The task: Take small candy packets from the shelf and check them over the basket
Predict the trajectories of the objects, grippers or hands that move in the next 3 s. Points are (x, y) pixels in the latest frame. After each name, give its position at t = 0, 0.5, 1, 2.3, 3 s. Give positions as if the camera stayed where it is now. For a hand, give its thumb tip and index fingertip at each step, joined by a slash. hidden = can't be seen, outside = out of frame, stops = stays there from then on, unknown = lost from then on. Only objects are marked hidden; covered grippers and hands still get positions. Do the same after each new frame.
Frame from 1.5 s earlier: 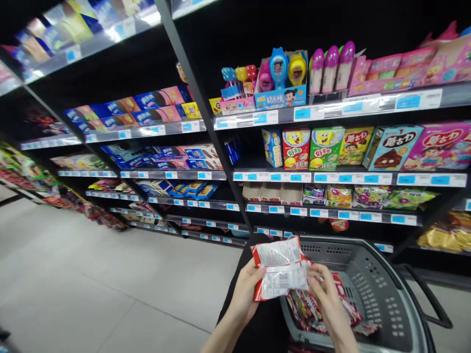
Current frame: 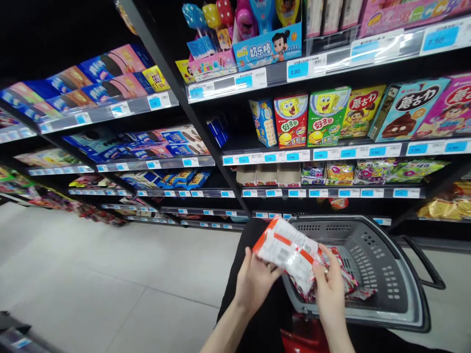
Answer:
red and white candy packet: (289, 253) (287, 267) (298, 259) (304, 285) (302, 269)
left hand: (260, 252)/(272, 239) (282, 281)/(283, 251) (277, 268)/(267, 236) (280, 268)/(276, 267) (278, 260)/(276, 278)
right hand: (315, 262)/(318, 247) (314, 263)/(316, 245) (315, 272)/(313, 248) (322, 272)/(323, 272) (318, 272)/(327, 296)

